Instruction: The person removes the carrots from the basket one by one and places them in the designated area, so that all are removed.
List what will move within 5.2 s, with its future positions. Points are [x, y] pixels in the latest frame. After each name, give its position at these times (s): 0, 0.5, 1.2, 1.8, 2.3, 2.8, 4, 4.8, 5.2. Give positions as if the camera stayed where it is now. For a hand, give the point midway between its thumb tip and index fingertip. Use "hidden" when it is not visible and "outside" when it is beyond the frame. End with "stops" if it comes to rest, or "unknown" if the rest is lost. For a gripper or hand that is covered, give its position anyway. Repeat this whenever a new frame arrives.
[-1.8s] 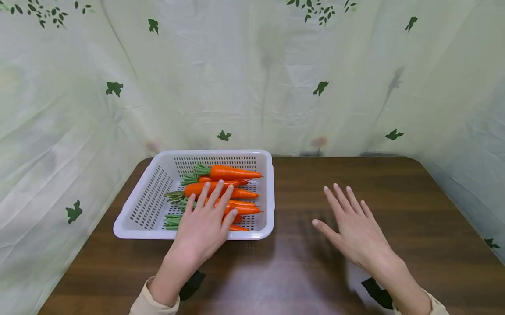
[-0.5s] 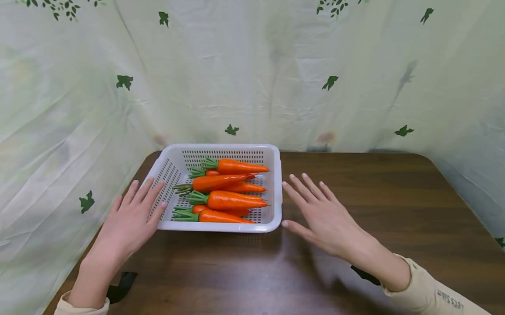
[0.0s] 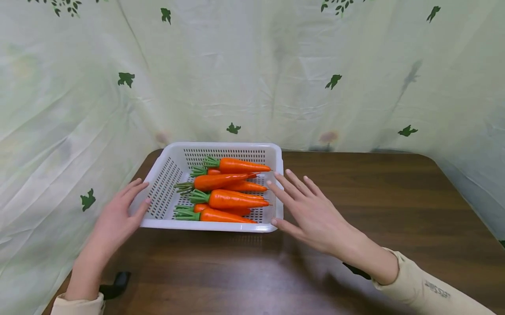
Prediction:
orange carrot with green top: [234, 199] [234, 199] [234, 199] [234, 199] [234, 199] [231, 197] [229, 194] [232, 175] [240, 166]
right hand: [263, 202] [259, 200] [252, 196] [242, 188] [230, 192] [217, 195] [215, 193] [220, 172] [229, 157]

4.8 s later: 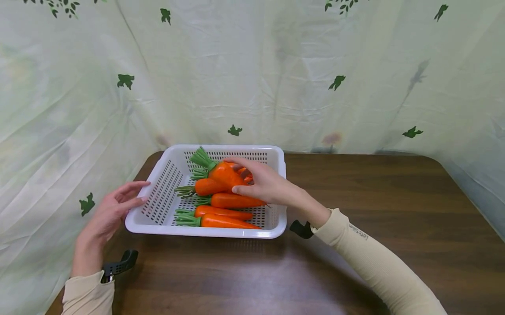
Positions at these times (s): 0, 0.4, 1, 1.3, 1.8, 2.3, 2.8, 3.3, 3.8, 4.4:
orange carrot with green top: [234, 180] [242, 172] [264, 168] [276, 166] [293, 169] [304, 178] [309, 193] [310, 201] stops
right hand: [221, 175] [231, 160] [254, 155] [267, 153] [286, 155] [298, 163] [299, 179] [300, 187] stops

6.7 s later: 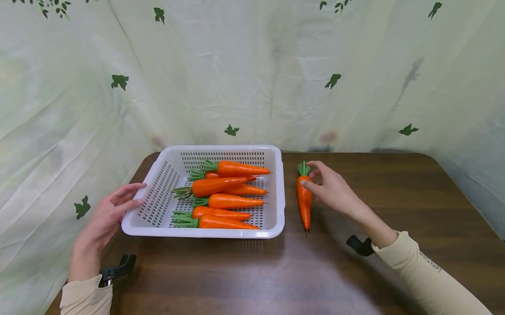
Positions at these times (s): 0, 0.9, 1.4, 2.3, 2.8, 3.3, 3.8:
right hand: [295, 174] [263, 167] [249, 174] [226, 173] [215, 173] [200, 179] [194, 182]

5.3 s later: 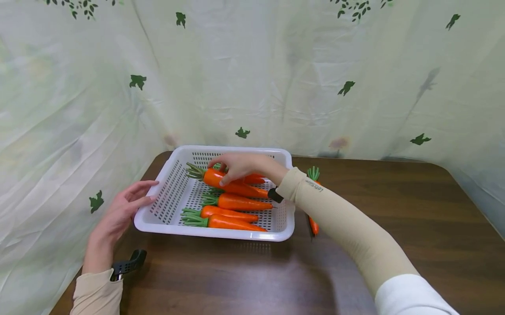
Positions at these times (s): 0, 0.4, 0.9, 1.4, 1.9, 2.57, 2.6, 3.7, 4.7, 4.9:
long carrot with dark green top: [228, 183] [228, 180] [232, 171] [246, 164] [262, 168] [292, 177] [293, 177] [328, 192] [336, 205] [336, 206]
right hand: [207, 177] [207, 171] [213, 158] [229, 148] [249, 150] [281, 157] [282, 158] [320, 172] [326, 187] [326, 189]

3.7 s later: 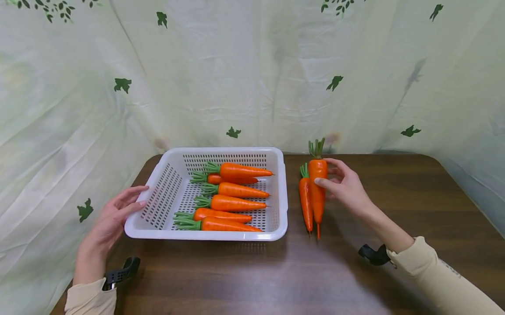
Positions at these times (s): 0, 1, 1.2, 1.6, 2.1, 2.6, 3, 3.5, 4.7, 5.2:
long carrot with dark green top: [318, 189] [328, 201] [328, 203] [328, 203] [323, 202] [322, 206] stops
right hand: [311, 169] [319, 184] [318, 185] [320, 187] [318, 186] [320, 184] [312, 182] [296, 178] [245, 167] [231, 168]

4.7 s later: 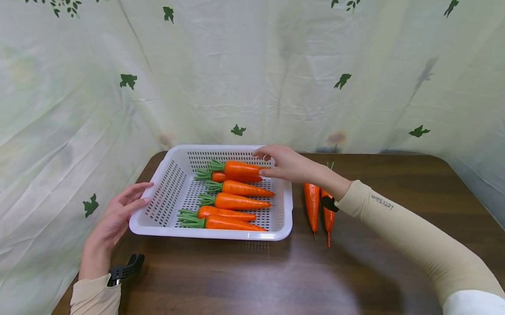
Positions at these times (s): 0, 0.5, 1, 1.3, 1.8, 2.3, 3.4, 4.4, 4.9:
orange carrot with green top: [245, 169] [245, 169] [242, 169] [241, 170] [239, 173] [236, 165] [251, 156] [273, 159] [288, 165]
right hand: [249, 165] [235, 166] [229, 168] [228, 169] [226, 172] [223, 163] [239, 142] [263, 143] [279, 147]

